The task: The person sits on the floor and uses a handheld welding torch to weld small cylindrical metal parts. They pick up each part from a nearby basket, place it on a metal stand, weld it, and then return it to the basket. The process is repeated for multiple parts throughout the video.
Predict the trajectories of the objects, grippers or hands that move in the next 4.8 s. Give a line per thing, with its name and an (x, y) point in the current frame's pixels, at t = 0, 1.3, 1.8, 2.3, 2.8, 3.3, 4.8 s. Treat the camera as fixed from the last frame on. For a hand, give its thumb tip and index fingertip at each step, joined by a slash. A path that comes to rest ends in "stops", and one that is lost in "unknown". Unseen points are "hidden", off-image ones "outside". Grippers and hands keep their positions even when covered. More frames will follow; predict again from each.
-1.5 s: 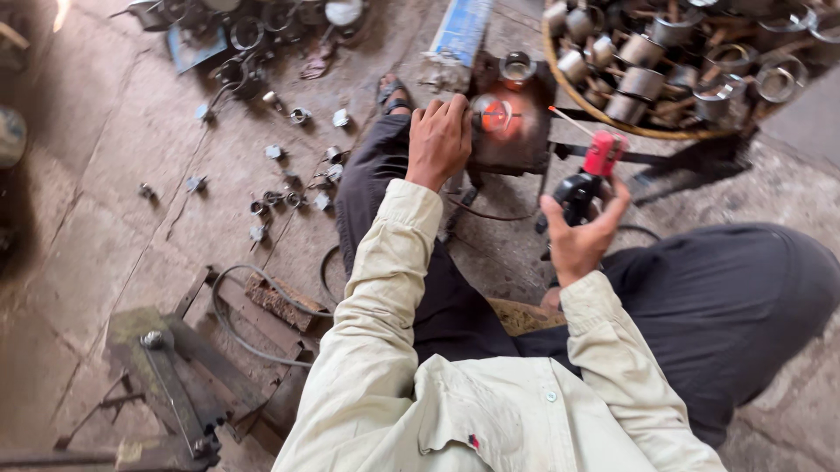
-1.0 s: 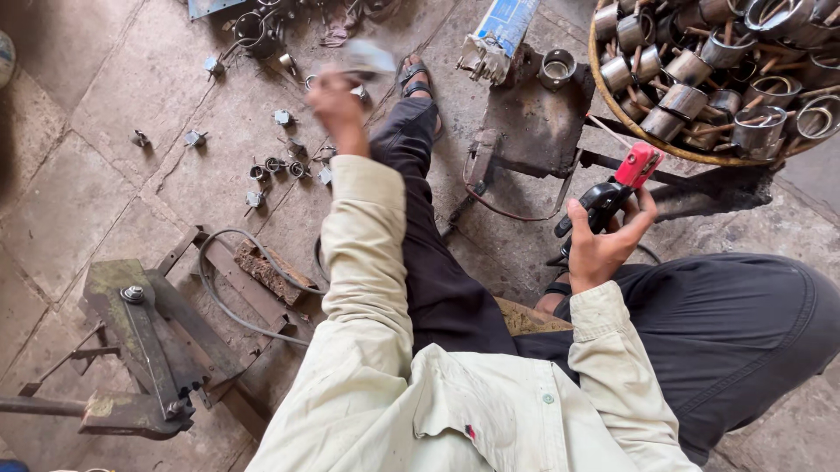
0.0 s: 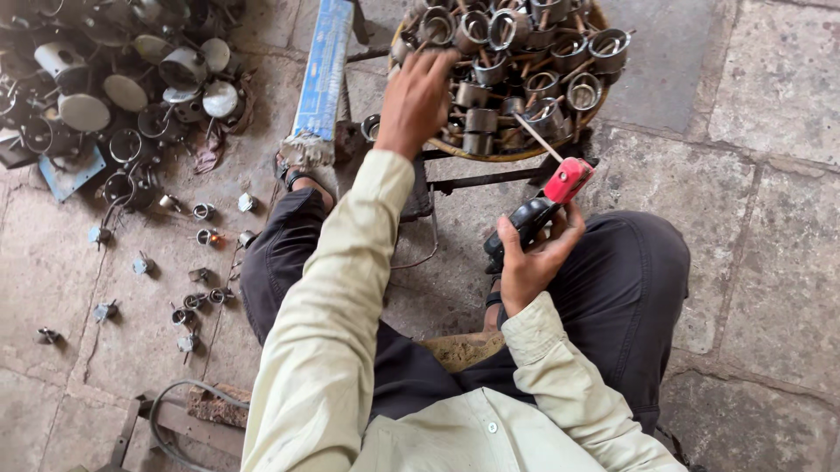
red and black welding electrode holder: (541, 210) (519, 215) (481, 231) (475, 231) (475, 230) (466, 230) (449, 231)
small cylindrical metal part with pin: hidden (367, 140) (375, 175) (366, 177) (377, 177) (399, 192) (390, 185)
left hand: (441, 81)/(453, 56) (372, 152)/(354, 120) (357, 174)/(359, 175) (361, 171)/(357, 169) (360, 170)/(354, 171) (385, 206)/(379, 197) (365, 200)/(366, 194)
right hand: (501, 222)/(565, 196) (483, 233)/(539, 200) (450, 252)/(499, 214) (445, 251)/(490, 216) (445, 251)/(489, 215) (438, 247)/(482, 214) (424, 255)/(460, 217)

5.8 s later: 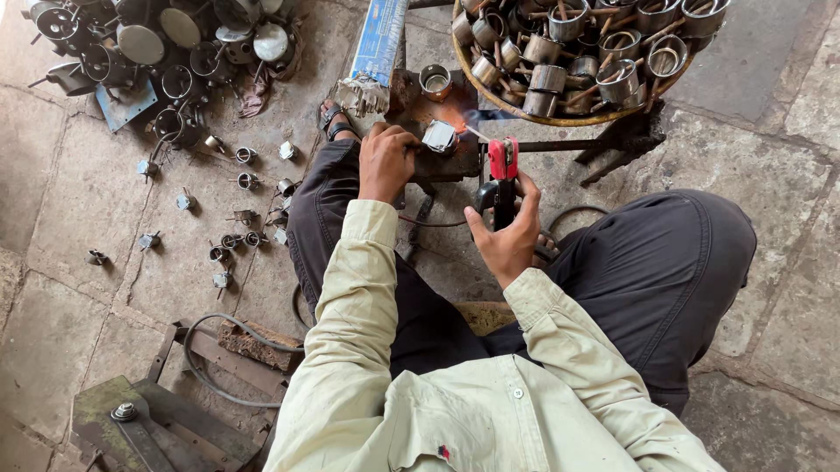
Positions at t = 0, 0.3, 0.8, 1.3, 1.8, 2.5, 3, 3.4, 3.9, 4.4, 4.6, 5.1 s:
red and black welding electrode holder: (500, 186) (495, 186) (496, 187) (498, 186) (497, 184) (506, 183) (512, 186) (513, 183) (518, 176) (618, 165) (628, 159) (637, 156)
small cylindrical metal part with pin: (440, 136) (439, 135) (439, 135) (438, 134) (439, 135) (441, 135) (448, 135) (340, 133) (297, 176) (258, 216) stops
left hand: (411, 150)/(416, 145) (412, 151)/(416, 143) (412, 149)/(415, 141) (412, 146)/(417, 144) (414, 146)/(416, 143) (421, 147)/(418, 138) (423, 150)/(418, 141) (290, 119)/(295, 128) (251, 142)/(247, 133) (491, 29)/outside outside outside
right hand: (470, 209)/(518, 169) (467, 209)/(512, 170) (468, 210)/(512, 170) (470, 209)/(512, 169) (471, 207)/(512, 168) (476, 206)/(521, 170) (478, 204)/(530, 172) (482, 203)/(533, 170) (489, 196)/(535, 162) (635, 174)/(599, 168) (641, 166)/(603, 165) (648, 163)/(617, 161)

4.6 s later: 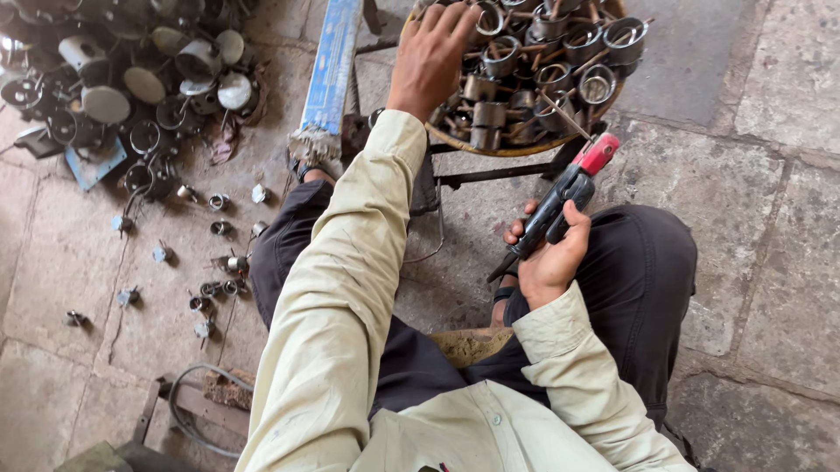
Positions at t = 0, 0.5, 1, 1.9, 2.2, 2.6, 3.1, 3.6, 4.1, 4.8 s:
red and black welding electrode holder: (564, 197) (572, 194) (567, 194) (479, 215) (471, 218) (462, 216) (455, 227) (446, 227) stops
small cylindrical metal part with pin: hidden hidden (491, 2) (400, 175) (395, 186) (396, 182) stops
left hand: (446, 50)/(473, 11) (480, 34)/(483, 36) (485, 11)/(490, 12) (380, 173)/(370, 171) (376, 199)/(369, 185) (373, 196)/(375, 190) stops
right hand: (576, 204)/(543, 203) (582, 201)/(556, 198) (576, 200)/(557, 197) (458, 232)/(487, 194) (448, 238)/(484, 199) (442, 245)/(481, 200) (433, 257)/(471, 219) (427, 261)/(461, 220) stops

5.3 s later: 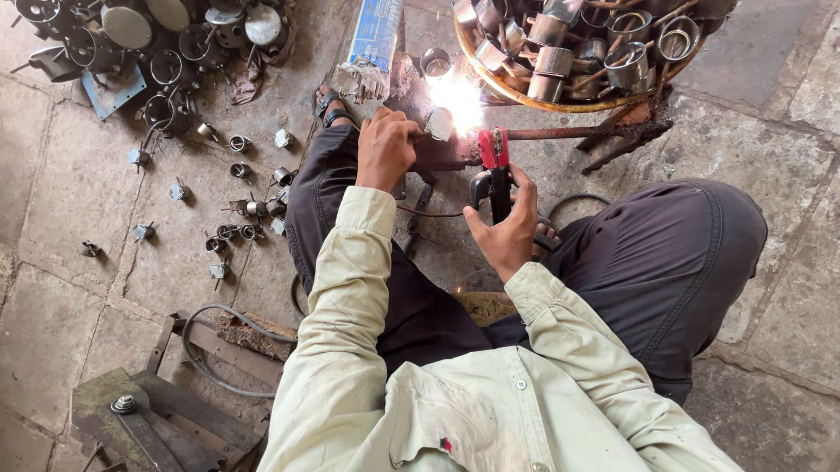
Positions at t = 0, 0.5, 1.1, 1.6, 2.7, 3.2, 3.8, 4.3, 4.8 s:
red and black welding electrode holder: (493, 176) (493, 176) (493, 176) (496, 176) (492, 176) (516, 170) (523, 172) (526, 163) (600, 150)
small cylindrical metal part with pin: (440, 123) (440, 123) (440, 123) (440, 123) (441, 122) (438, 125) (417, 119) (190, 157) (190, 157)
left hand: (410, 138)/(417, 138) (413, 134)/(416, 134) (411, 138)/(418, 134) (407, 140)/(416, 134) (412, 136)/(416, 138) (403, 133)/(406, 124) (390, 120)/(386, 118) (226, 147)/(219, 142) (550, 51)/(554, 10)
right hand: (470, 208)/(511, 166) (469, 208)/(511, 165) (468, 207)/(510, 167) (470, 207)/(513, 168) (468, 209)/(510, 168) (482, 199)/(531, 165) (487, 200)/(539, 168) (492, 191)/(543, 156) (552, 168)/(625, 148)

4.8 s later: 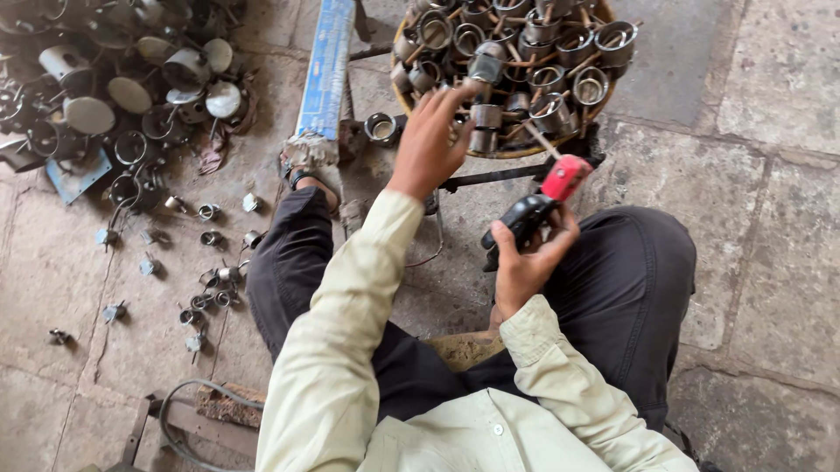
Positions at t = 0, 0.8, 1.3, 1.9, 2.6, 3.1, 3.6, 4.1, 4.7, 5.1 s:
red and black welding electrode holder: (535, 206) (581, 190) (543, 204) (459, 231) (450, 234) (448, 233) (453, 229) stops
small cylindrical metal part with pin: hidden hidden (423, 134) (390, 206) (392, 202) (394, 197) stops
left hand: (475, 122)/(471, 89) outside (390, 130)/(387, 129) (380, 207)/(383, 198) (375, 207)/(380, 198) (372, 204)/(380, 195) (373, 202)/(381, 194) stops
right hand: (494, 227)/(558, 202) (537, 208)/(604, 187) (504, 228)/(563, 196) (437, 258)/(473, 221) (431, 264)/(467, 227) (427, 265)/(464, 227) (430, 261)/(468, 223) stops

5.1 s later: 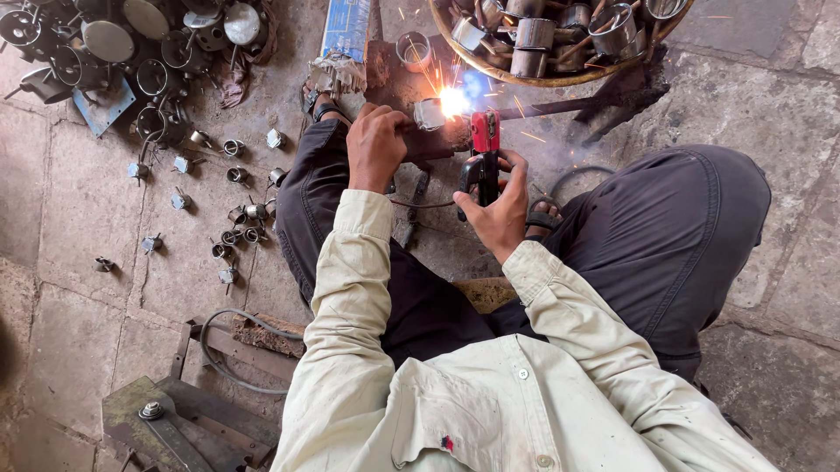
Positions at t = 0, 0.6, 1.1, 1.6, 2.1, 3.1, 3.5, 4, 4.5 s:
red and black welding electrode holder: (483, 159) (493, 158) (481, 160) (482, 160) (495, 159) (522, 146) (589, 140) (602, 132) (602, 127)
small cylindrical metal part with pin: (429, 114) (426, 117) (427, 115) (419, 117) (417, 121) (254, 238) (201, 276) stops
left hand: (398, 127)/(408, 123) (396, 129)/(405, 121) (395, 132)/(406, 122) (398, 127)/(406, 125) (403, 133)/(403, 125) (208, 171)/(196, 169) (451, 79)/(459, 40) outside outside
right hand: (458, 194)/(500, 153) (463, 190)/(507, 150) (457, 196)/(499, 155) (459, 193)/(497, 154) (467, 186)/(512, 149) (501, 167)/(532, 131) (581, 141)/(610, 115) (590, 136)/(613, 115) (590, 134)/(614, 113)

